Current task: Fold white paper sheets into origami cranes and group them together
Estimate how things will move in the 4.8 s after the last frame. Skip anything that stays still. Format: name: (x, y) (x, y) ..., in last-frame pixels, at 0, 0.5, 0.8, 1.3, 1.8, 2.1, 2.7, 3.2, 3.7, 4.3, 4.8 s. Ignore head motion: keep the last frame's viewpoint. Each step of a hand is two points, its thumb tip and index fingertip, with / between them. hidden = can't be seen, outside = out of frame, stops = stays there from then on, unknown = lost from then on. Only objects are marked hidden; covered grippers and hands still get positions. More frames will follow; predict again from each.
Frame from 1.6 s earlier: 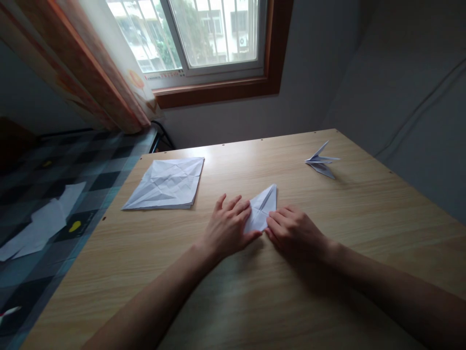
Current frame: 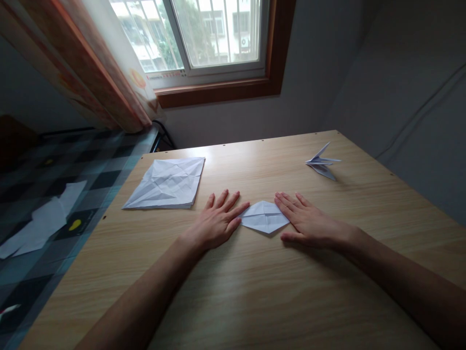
left hand: (240, 219)/(249, 204) (250, 227)/(256, 210) (261, 234)/(259, 234) (258, 225)/(250, 231) (255, 226)/(261, 225) (254, 230)/(259, 227) (255, 232)/(256, 231) (257, 233)/(265, 225) stops
right hand: (279, 235)/(271, 201) (272, 232)/(265, 224) (272, 231)/(274, 236) (268, 221)/(274, 227) (269, 221)/(269, 226) (273, 229)/(269, 230) (289, 234)/(287, 241) (268, 207)/(260, 200) (270, 206)/(263, 206) (273, 216)/(264, 217) (279, 222)/(266, 212)

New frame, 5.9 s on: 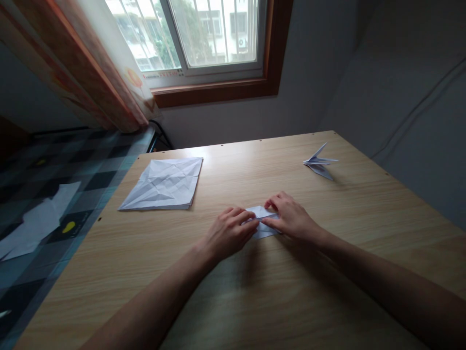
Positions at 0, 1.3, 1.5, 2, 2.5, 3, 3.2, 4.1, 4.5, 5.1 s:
partly folded white origami paper: (262, 220) (260, 220) (259, 217) (253, 212) (258, 212) (259, 211) (259, 211) (264, 209) stops
left hand: (256, 228)/(259, 225) (256, 225)/(256, 204) (256, 224)/(255, 207) (247, 216)/(249, 215) (249, 228)/(257, 222) (252, 223)/(252, 227) (252, 220)/(253, 224) (257, 230)/(260, 222) (257, 230)/(263, 221) (256, 231)/(263, 220)
right hand: (265, 219)/(266, 210) (263, 224)/(260, 220) (263, 223)/(258, 222) (265, 216)/(256, 219) (272, 225)/(258, 217) (268, 220)/(269, 223) (267, 216)/(270, 221) (281, 228)/(276, 228) (281, 227)/(281, 231) (269, 203)/(263, 204)

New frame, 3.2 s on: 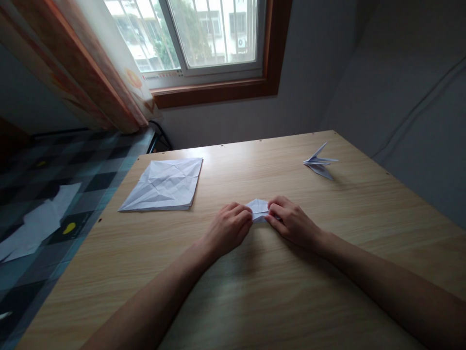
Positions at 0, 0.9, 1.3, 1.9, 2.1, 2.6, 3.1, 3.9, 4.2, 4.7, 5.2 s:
partly folded white origami paper: (259, 211) (264, 210) (266, 210) (266, 212) (266, 213) (263, 214) (266, 213) (267, 222) (262, 213) (257, 210) (256, 209)
left hand: (252, 221)/(253, 224) (257, 231)/(260, 223) (257, 231)/(263, 221) (257, 231)/(263, 221) (255, 231)/(261, 220) (256, 230)/(264, 219) (255, 231)/(261, 220) (257, 230)/(260, 214) (255, 222)/(249, 200) (254, 214)/(241, 205) (252, 211)/(241, 203)
right hand: (267, 216)/(270, 221) (281, 228)/(276, 228) (281, 228)/(282, 231) (269, 204)/(263, 204) (269, 206)/(263, 208) (268, 216)/(257, 210) (278, 219)/(278, 222) (270, 215)/(267, 210) (264, 210)/(267, 204) (260, 211)/(264, 203) (258, 214)/(263, 211)

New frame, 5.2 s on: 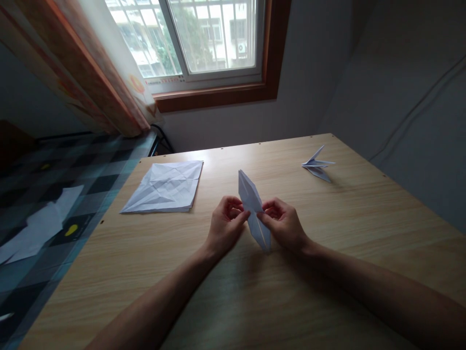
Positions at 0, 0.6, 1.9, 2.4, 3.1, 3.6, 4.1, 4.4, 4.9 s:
partly folded white origami paper: (254, 211) (254, 210) (245, 205) (242, 205) (248, 215) (252, 225) (253, 228) (259, 217) (254, 217)
left hand: (251, 212)/(240, 205) (250, 214)/(242, 205) (254, 213)/(255, 213) (254, 215)/(256, 211) (250, 211)/(248, 215) (253, 212)/(250, 220) (250, 208)/(244, 218) (258, 218)/(251, 213) (255, 217)/(245, 219)
right hand: (257, 215)/(262, 212) (256, 214)/(259, 213) (257, 222)/(258, 203) (260, 216)/(253, 215) (250, 224)/(256, 226) (253, 214)/(260, 221) (255, 211)/(260, 216) (261, 204)/(266, 207) (257, 211)/(260, 210)

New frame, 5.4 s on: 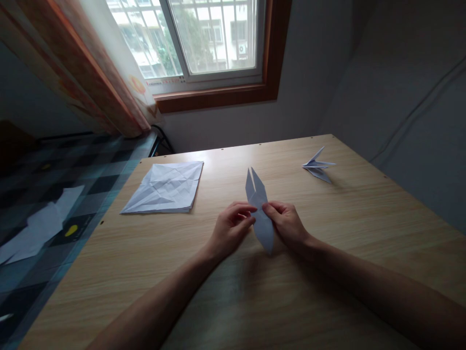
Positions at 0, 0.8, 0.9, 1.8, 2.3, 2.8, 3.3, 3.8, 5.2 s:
partly folded white origami paper: (259, 212) (259, 225) (259, 228) (259, 227) (259, 226) (257, 223) (257, 225) (257, 224) (250, 227)
left hand: (256, 219)/(258, 213) (249, 220)/(256, 220) (249, 221)/(256, 220) (244, 232)/(255, 224) (251, 218)/(253, 223) (248, 217)/(249, 210) (251, 217)/(257, 213) (248, 216)/(251, 212) (245, 214)/(248, 207)
right hand: (261, 205)/(257, 214) (271, 213)/(257, 207) (269, 219)/(255, 220) (272, 227)/(260, 224) (266, 215)/(258, 211) (264, 212)/(258, 187) (262, 215)/(254, 201) (262, 217)/(256, 192) (262, 221)/(249, 217)

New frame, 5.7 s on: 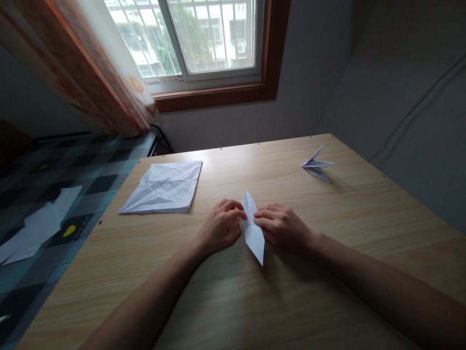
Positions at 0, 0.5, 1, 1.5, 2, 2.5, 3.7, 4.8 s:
partly folded white origami paper: (252, 227) (249, 210) (250, 211) (251, 208) (250, 207) (250, 202) (251, 205) (256, 204)
left hand: (237, 224)/(247, 222) (245, 217)/(242, 222) (246, 216)/(250, 212) (250, 221)/(247, 201) (247, 216)/(242, 191) (249, 214)/(245, 217) (250, 214)/(245, 216) (254, 216)/(250, 213)
right hand: (259, 225)/(254, 228) (256, 218)/(259, 220) (257, 219)/(247, 205) (257, 221)/(252, 198) (261, 216)/(254, 200) (257, 219)/(254, 194) (254, 217)/(259, 219) (252, 223)/(255, 213)

